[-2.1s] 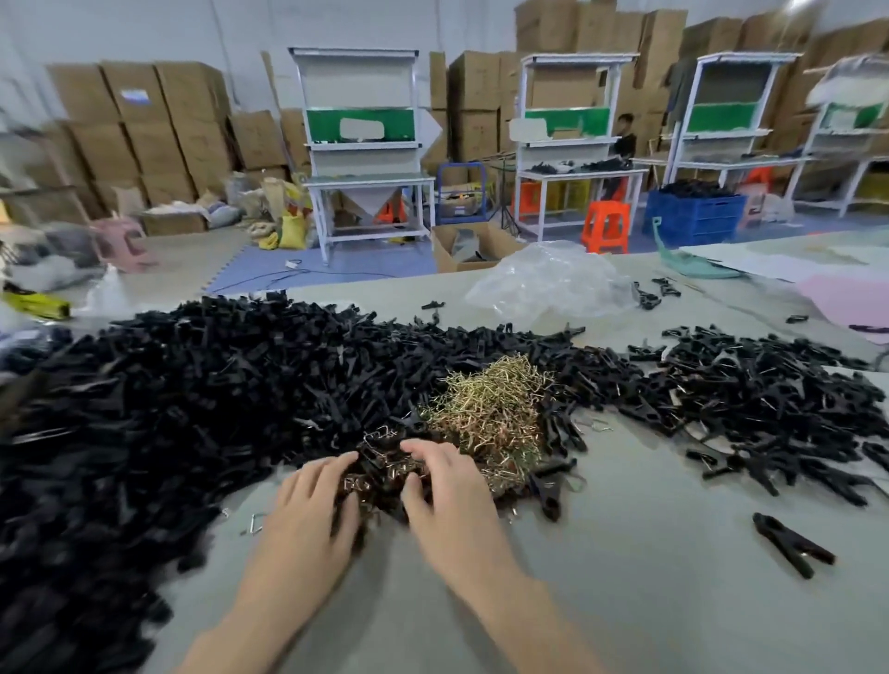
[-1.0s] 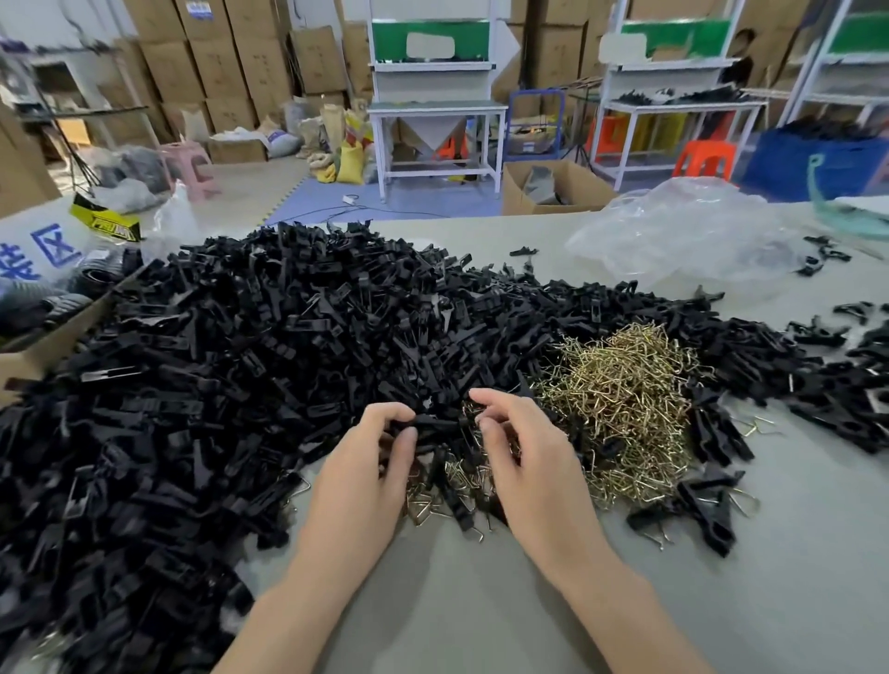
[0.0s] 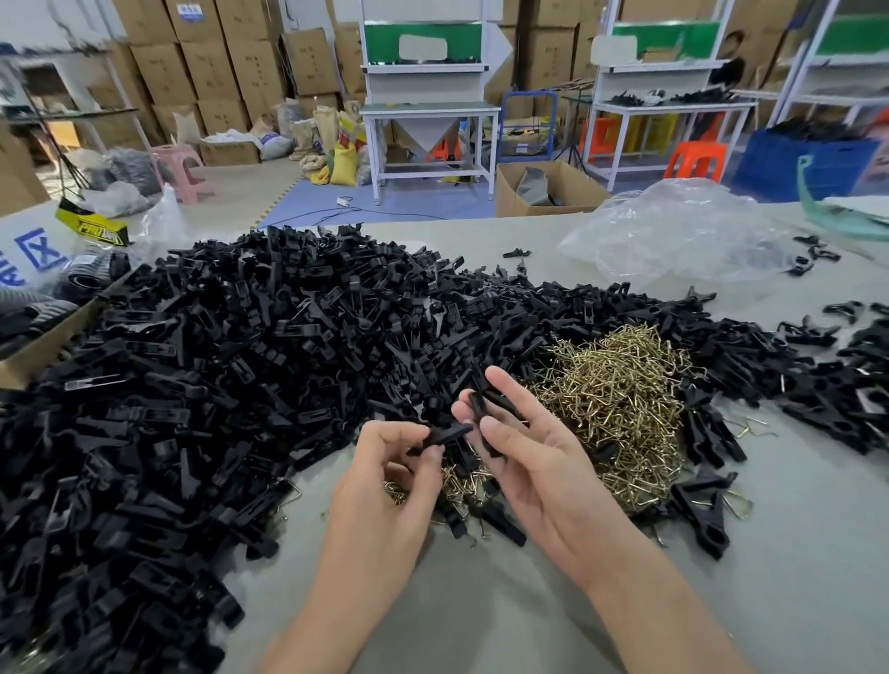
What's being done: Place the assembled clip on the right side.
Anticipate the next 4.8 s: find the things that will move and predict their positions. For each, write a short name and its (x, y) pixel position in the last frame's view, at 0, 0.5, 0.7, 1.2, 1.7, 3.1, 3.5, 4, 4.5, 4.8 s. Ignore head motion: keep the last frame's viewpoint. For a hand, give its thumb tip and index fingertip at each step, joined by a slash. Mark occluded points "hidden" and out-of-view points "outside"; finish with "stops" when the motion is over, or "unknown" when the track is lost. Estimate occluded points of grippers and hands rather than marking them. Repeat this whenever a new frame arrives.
black plastic clip: (444, 435) (438, 423) (444, 424) (448, 437) (452, 436) (384, 403) (393, 406) (431, 421) (442, 437) (444, 439)
black plastic clip half: (483, 417) (472, 423) (472, 427) (470, 435) hidden hidden hidden hidden hidden hidden
brass wire spring: hidden hidden hidden hidden hidden hidden (452, 489) (483, 410) (472, 422) (468, 426)
left hand: (438, 453)/(428, 439) (421, 448)/(454, 429) (419, 451)/(444, 432) (423, 448)/(438, 428) (458, 473)/(455, 433) (371, 423)/(371, 400) (383, 426)/(383, 405) (413, 447)/(417, 416) (426, 462)/(435, 428) (429, 465)/(439, 433)
right hand: (479, 431)/(481, 372) (449, 442)/(451, 404) (446, 446)/(451, 411) (445, 456)/(457, 429) (457, 440)/(471, 430) (443, 484)/(436, 452) (447, 486)/(442, 480) (486, 423)/(477, 381) (486, 425)/(474, 404) (473, 432)/(470, 424)

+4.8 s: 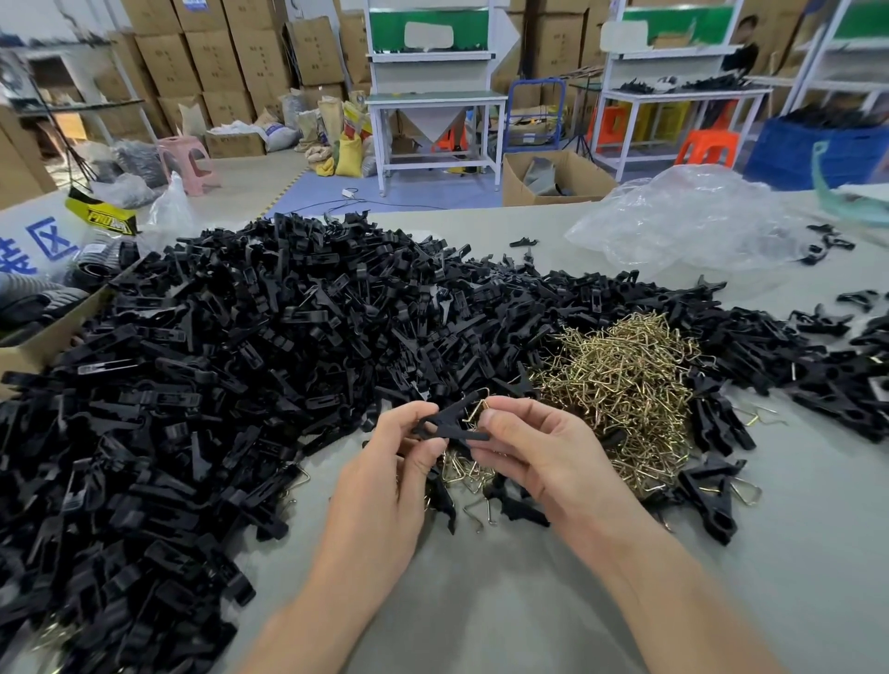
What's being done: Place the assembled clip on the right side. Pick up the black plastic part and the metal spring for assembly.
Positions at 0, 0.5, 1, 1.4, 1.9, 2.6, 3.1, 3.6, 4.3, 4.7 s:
black plastic clip: (453, 422) (456, 425) (456, 424) (475, 438) (489, 429) (458, 416) (708, 434) hidden hidden hidden
left hand: (439, 447)/(448, 415) (449, 448)/(446, 413) (432, 433)/(448, 413) (466, 454)/(487, 463) (484, 457)/(506, 438) (466, 440)/(456, 426) (710, 454)/(709, 430) outside (425, 463)/(397, 413) (412, 447)/(415, 425)
right hand: (482, 416)/(479, 408) (477, 417)/(473, 412) (467, 412)/(444, 415) (469, 410)/(418, 416) (480, 406)/(447, 416) (502, 392)/(440, 387) (750, 433)/(665, 422) outside (450, 449)/(449, 412) (436, 465)/(435, 428)

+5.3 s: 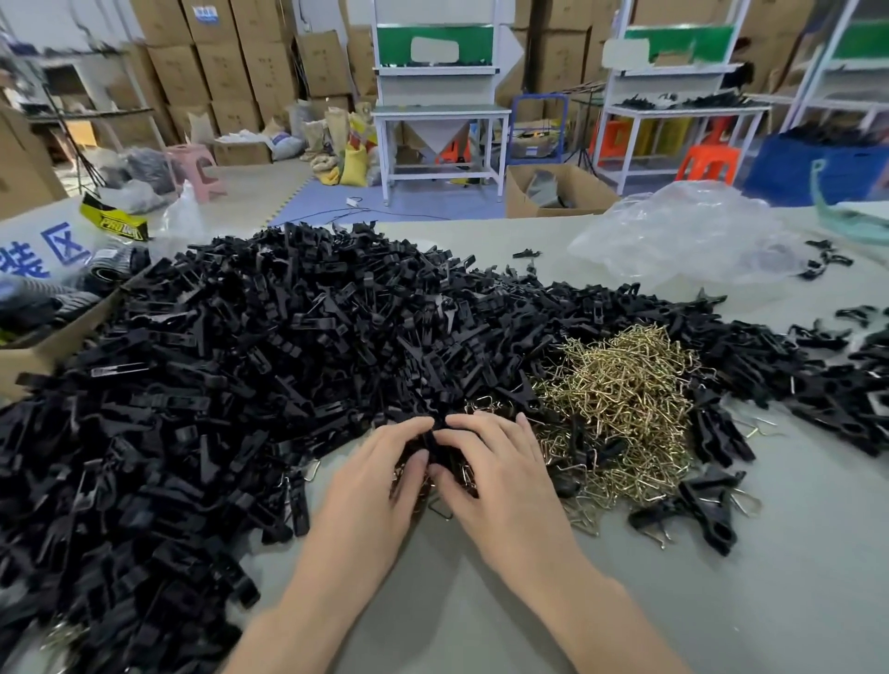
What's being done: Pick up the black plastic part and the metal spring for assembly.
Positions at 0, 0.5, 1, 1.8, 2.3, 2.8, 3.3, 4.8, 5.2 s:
black plastic clip: hidden (369, 429) (391, 429) (421, 418) (424, 424) (424, 426) (434, 430) (382, 407) (405, 412)
black plastic clip half: hidden (459, 421) (479, 412) (467, 402) (445, 421) (445, 422) (446, 422) hidden hidden
brass wire spring: hidden hidden hidden hidden hidden hidden hidden (467, 476) (465, 434)
left hand: (422, 458)/(433, 422) (395, 431)/(381, 393) (418, 432)/(387, 380) (414, 437)/(419, 400) (414, 435)/(417, 408) (411, 432)/(410, 410) (424, 435)/(420, 409) (381, 418)/(372, 397) (400, 430)/(399, 405)
right hand: (434, 462)/(432, 432) (453, 431)/(456, 409) (480, 404)/(473, 382) (457, 432)/(441, 404) (438, 450)/(424, 422) (437, 450)/(425, 424) (442, 450)/(425, 420) (457, 481)/(457, 466) (466, 432)/(468, 428)

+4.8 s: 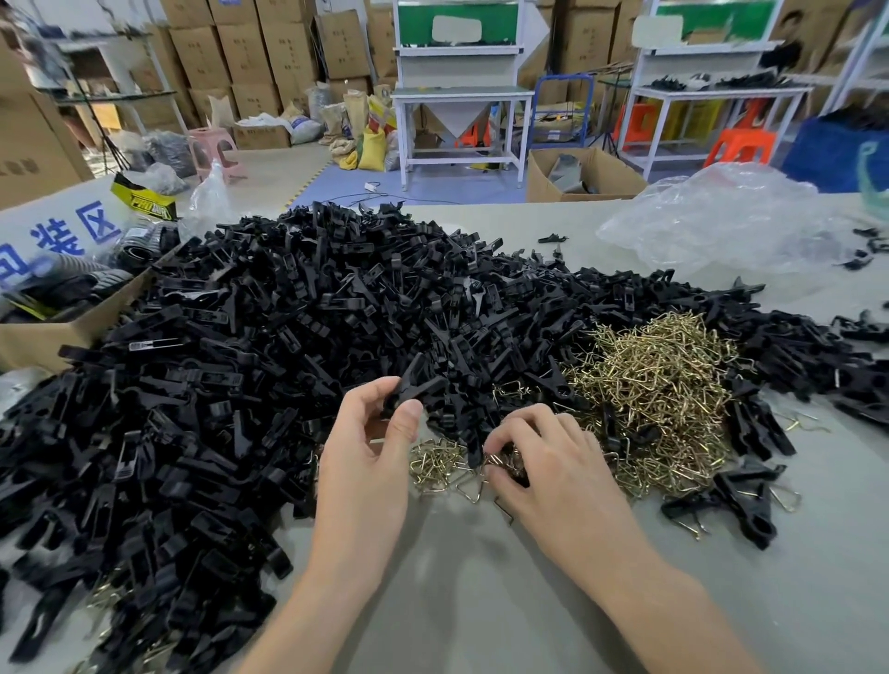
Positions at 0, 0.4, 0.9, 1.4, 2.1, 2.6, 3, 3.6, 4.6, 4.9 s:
black plastic clip: (414, 388) (437, 394) (459, 404) (467, 409) (402, 382) (408, 382) (409, 383) (449, 402) (422, 395) (434, 400)
brass wire spring: (496, 460) (497, 418) (520, 402) (537, 397) hidden hidden hidden hidden hidden hidden
brass wire spring: hidden hidden hidden hidden hidden hidden (459, 439) (517, 391) (497, 443) (491, 437)
left hand: (413, 399)/(404, 378) (431, 411)/(431, 387) (448, 424)/(448, 391) (459, 428)/(461, 397) (402, 398)/(398, 369) (407, 400)/(402, 373) (408, 401)/(404, 374) (444, 422)/(441, 395) (416, 412)/(410, 386) (427, 417)/(422, 390)
right hand: (485, 465)/(486, 450) (498, 416)/(500, 412) (536, 383)/(525, 371) (541, 384)/(522, 373) (466, 457)/(453, 435) (446, 470)/(446, 465) (465, 441)/(461, 445) (518, 402)/(526, 389) (498, 444)/(504, 431) (502, 431)/(492, 429)

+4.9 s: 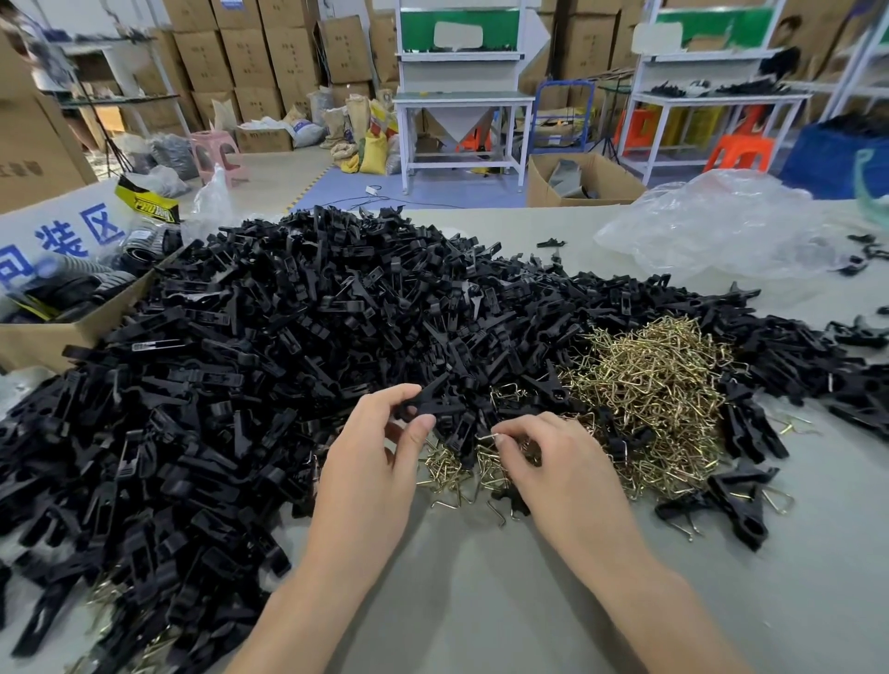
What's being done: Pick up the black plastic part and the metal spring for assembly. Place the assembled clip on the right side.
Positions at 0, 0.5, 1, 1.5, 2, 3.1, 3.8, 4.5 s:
black plastic clip: (432, 402) (470, 422) (473, 429) (477, 430) (499, 435) (512, 435) (488, 417) outside
brass wire spring: (488, 438) (488, 418) (492, 426) (492, 425) hidden hidden hidden hidden
left hand: (425, 418)/(420, 391) (457, 441)/(462, 408) (461, 445)/(467, 412) (463, 449)/(472, 415) (509, 458)/(508, 425) (517, 467)/(525, 413) (497, 446)/(493, 442) outside
right hand: (499, 433)/(489, 430) (499, 416)/(489, 404) (505, 420)/(489, 415) (507, 434)/(496, 413) (502, 412)/(433, 397) (498, 413)/(478, 422) (506, 402)/(449, 401) outside

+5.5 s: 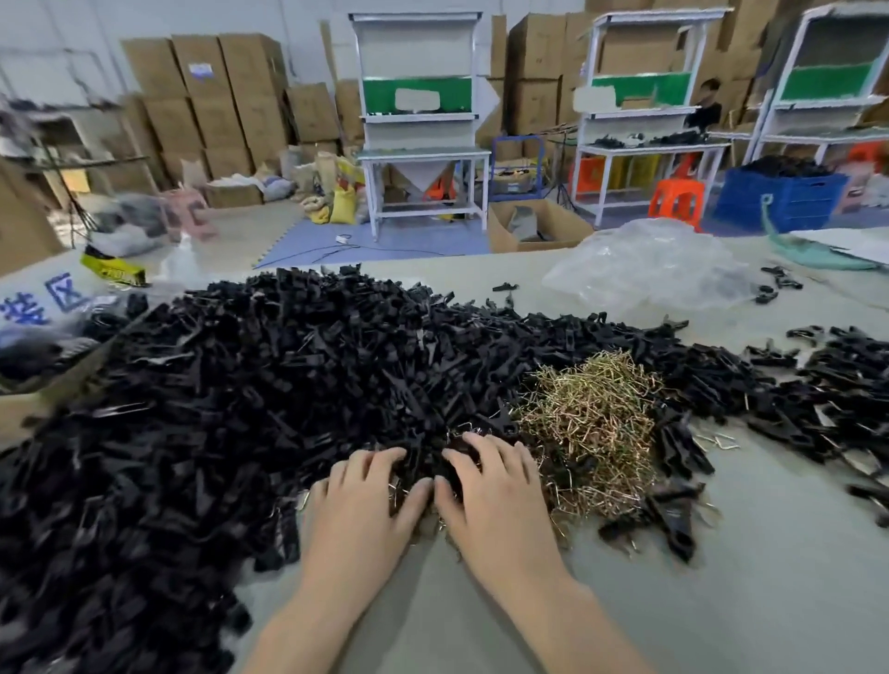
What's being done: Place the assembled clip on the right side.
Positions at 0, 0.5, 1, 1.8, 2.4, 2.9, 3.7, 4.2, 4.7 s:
black plastic clip: hidden (408, 468) (417, 440) (439, 456) (444, 484) (382, 434) (385, 437) (429, 457) (429, 456)
black plastic clip half: hidden (446, 476) (464, 448) (449, 459) hidden hidden hidden hidden hidden
brass wire spring: hidden hidden hidden hidden hidden hidden (445, 464) (464, 443) (468, 443)
left hand: (423, 479)/(401, 449) (412, 476)/(412, 457) (409, 458)/(414, 432) (425, 468)/(436, 453) (449, 496)/(451, 457) (376, 448)/(372, 432) (383, 450)/(377, 433) (425, 478)/(427, 448) (422, 475)/(424, 446)
right hand: (440, 475)/(446, 453) (439, 486)/(436, 459) (461, 446)/(457, 427) (449, 455)/(442, 432) (447, 472)/(445, 450) (427, 520)/(429, 486) (458, 473)/(435, 455) (462, 456)/(455, 429) (471, 456)/(471, 435)

